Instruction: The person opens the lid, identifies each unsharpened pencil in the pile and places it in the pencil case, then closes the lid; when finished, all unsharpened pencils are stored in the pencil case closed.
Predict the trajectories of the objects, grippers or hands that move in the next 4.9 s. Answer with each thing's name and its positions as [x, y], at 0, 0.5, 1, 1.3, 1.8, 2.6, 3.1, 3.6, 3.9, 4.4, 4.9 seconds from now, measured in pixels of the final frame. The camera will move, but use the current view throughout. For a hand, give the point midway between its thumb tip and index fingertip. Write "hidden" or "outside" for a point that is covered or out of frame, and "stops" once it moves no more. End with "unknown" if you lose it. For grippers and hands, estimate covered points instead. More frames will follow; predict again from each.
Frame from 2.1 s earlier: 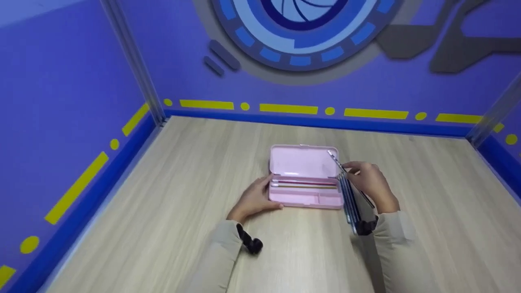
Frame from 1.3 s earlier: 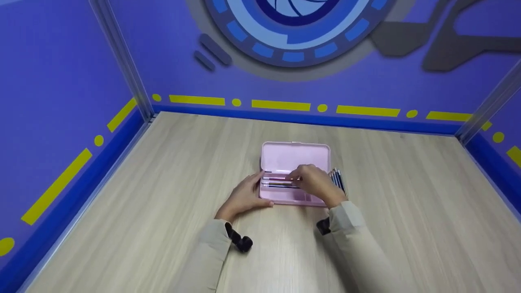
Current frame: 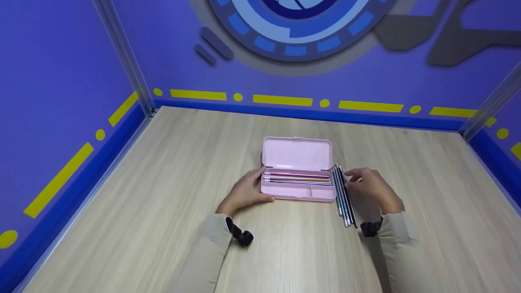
dark unsharpened pencil with white eraser: [348, 195] [348, 195] [353, 194] [354, 194] [353, 181] [316, 164] [298, 171] [297, 180] stops
right hand: [348, 182] [350, 189] [350, 188] [352, 187] [349, 175] [316, 166] [298, 173] [303, 174] [319, 173] [348, 182] [347, 188]

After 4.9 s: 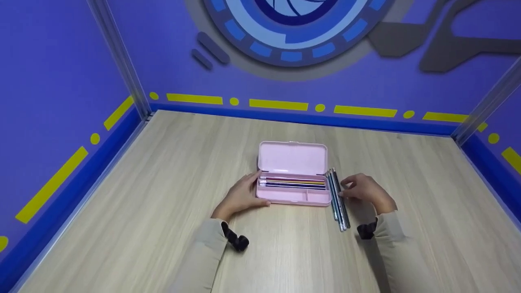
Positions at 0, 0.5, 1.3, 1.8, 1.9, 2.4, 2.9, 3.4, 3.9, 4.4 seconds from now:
black unsharpened pencil with white eraser: [341, 199] [347, 196] [346, 185] [341, 173] [337, 171] [309, 165] [295, 173] [292, 178] [293, 185] [293, 185]
right hand: [342, 192] [344, 190] [343, 180] [338, 170] [335, 168] [310, 169] [296, 176] [292, 182] [293, 181] [307, 164]

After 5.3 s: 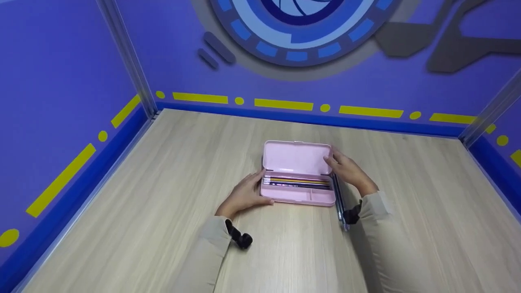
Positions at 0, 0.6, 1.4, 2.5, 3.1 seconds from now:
pink pencil case: [298, 173] [298, 173] [299, 178] [297, 187] [296, 187]
right hand: [331, 154] [335, 153] [339, 162] [328, 194] [324, 199]

